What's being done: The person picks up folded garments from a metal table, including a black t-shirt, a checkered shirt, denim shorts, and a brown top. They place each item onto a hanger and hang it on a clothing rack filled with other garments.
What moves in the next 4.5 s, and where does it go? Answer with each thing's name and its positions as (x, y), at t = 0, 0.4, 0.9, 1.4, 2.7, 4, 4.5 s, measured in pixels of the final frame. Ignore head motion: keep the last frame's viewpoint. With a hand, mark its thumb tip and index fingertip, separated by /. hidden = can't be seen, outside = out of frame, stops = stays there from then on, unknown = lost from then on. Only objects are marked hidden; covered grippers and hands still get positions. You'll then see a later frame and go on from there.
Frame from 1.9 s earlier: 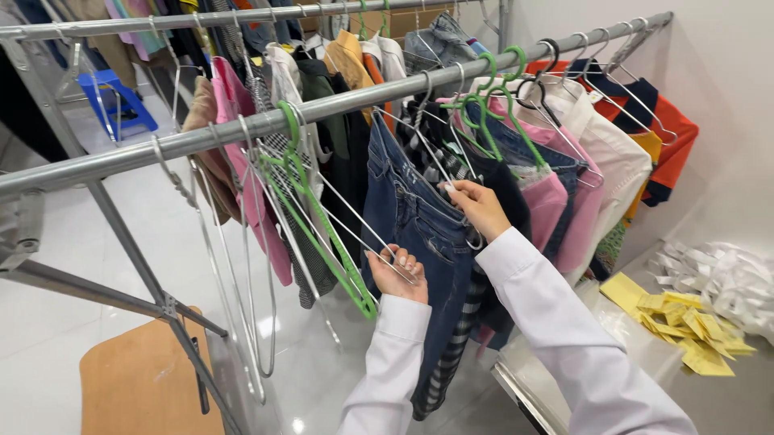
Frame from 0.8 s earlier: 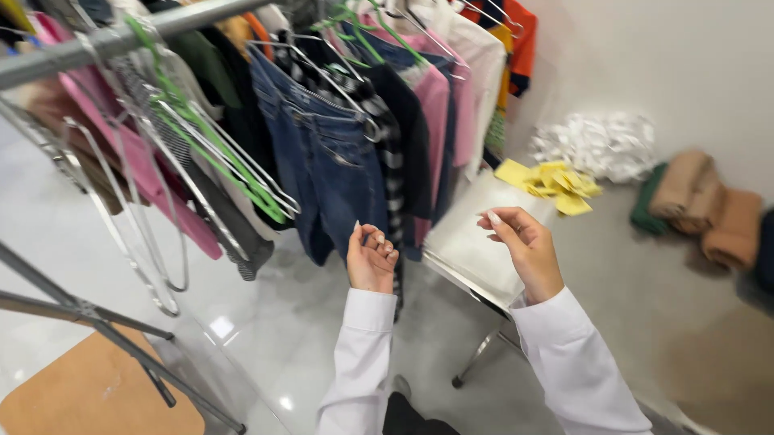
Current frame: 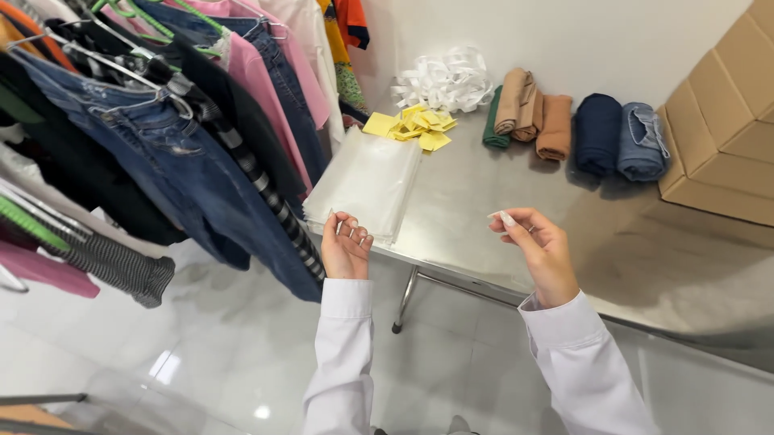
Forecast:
brown long-sleeved top: (518, 103) (518, 103) (518, 103) (518, 103) (512, 112) (536, 234) (463, 284)
left hand: (333, 215)/(344, 217) (324, 224)/(335, 227) (388, 222)/(421, 230) (507, 168)/(536, 175) (503, 133)/(486, 133) (540, 238)/(510, 222) (419, 276)/(397, 279)
right hand: (506, 219)/(497, 215) (484, 223)/(476, 219) (519, 232)/(511, 229) (602, 188)/(591, 187) (614, 160)/(607, 161) (542, 233)/(540, 210) (495, 268)/(482, 238)

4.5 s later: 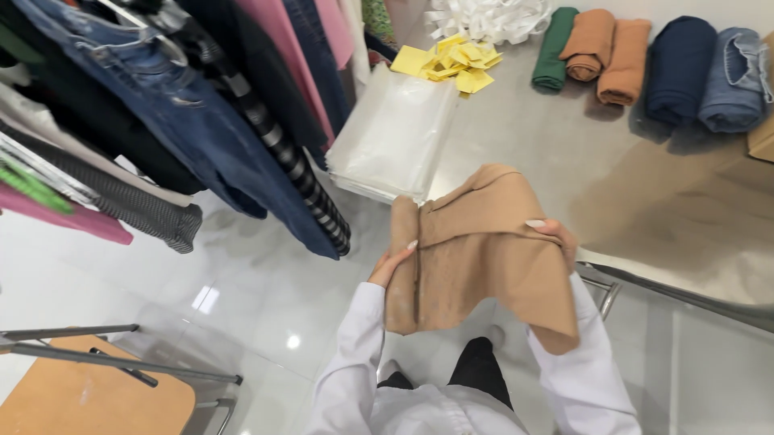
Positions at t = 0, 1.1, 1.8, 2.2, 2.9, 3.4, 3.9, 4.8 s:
brown long-sleeved top: (481, 254) (415, 285) (435, 267) (444, 271) (415, 265) (386, 290) (296, 253) (168, 291)
left hand: (432, 241)/(410, 240) (409, 250)/(376, 242) (428, 279)/(404, 227) (385, 243)/(383, 236) (457, 279)/(457, 278) (370, 229)/(347, 234) (231, 235)/(223, 238) (122, 223)/(136, 226)
right hand: (520, 237)/(508, 200) (440, 250)/(437, 243) (468, 226)/(452, 220) (525, 229)/(514, 227) (439, 239)/(434, 239) (401, 209)/(396, 211) (354, 158)/(346, 159) (93, 157)/(94, 160)

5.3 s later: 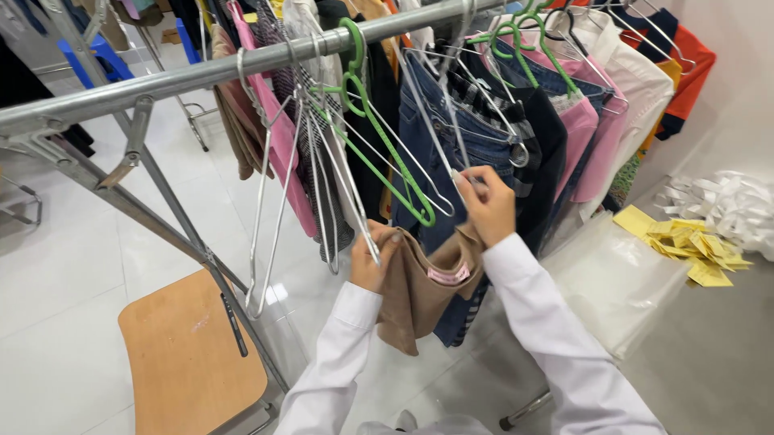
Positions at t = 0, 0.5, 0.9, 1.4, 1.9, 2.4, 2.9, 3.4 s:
brown long-sleeved top: (426, 284) (504, 362) (488, 404) (503, 418) (508, 424) (499, 406) (492, 426) (508, 428)
silver wire hanger: (441, 115) (592, 205) (618, 357) (653, 353) (685, 371) (615, 364) (706, 385) (590, 353)
left hand: (398, 232)/(399, 231) (471, 282)/(471, 279) (523, 341)/(522, 338) (544, 361)/(540, 358) (550, 367)/(544, 361) (529, 326)/(524, 334) (536, 356)/(531, 358) (533, 350)/(530, 355)
right hand: (459, 180)/(459, 177) (584, 293)/(589, 298) (615, 372)/(614, 341) (677, 350)/(653, 387) (705, 348)/(684, 390) (613, 358)/(615, 386) (699, 348)/(678, 392) (596, 345)/(594, 381)

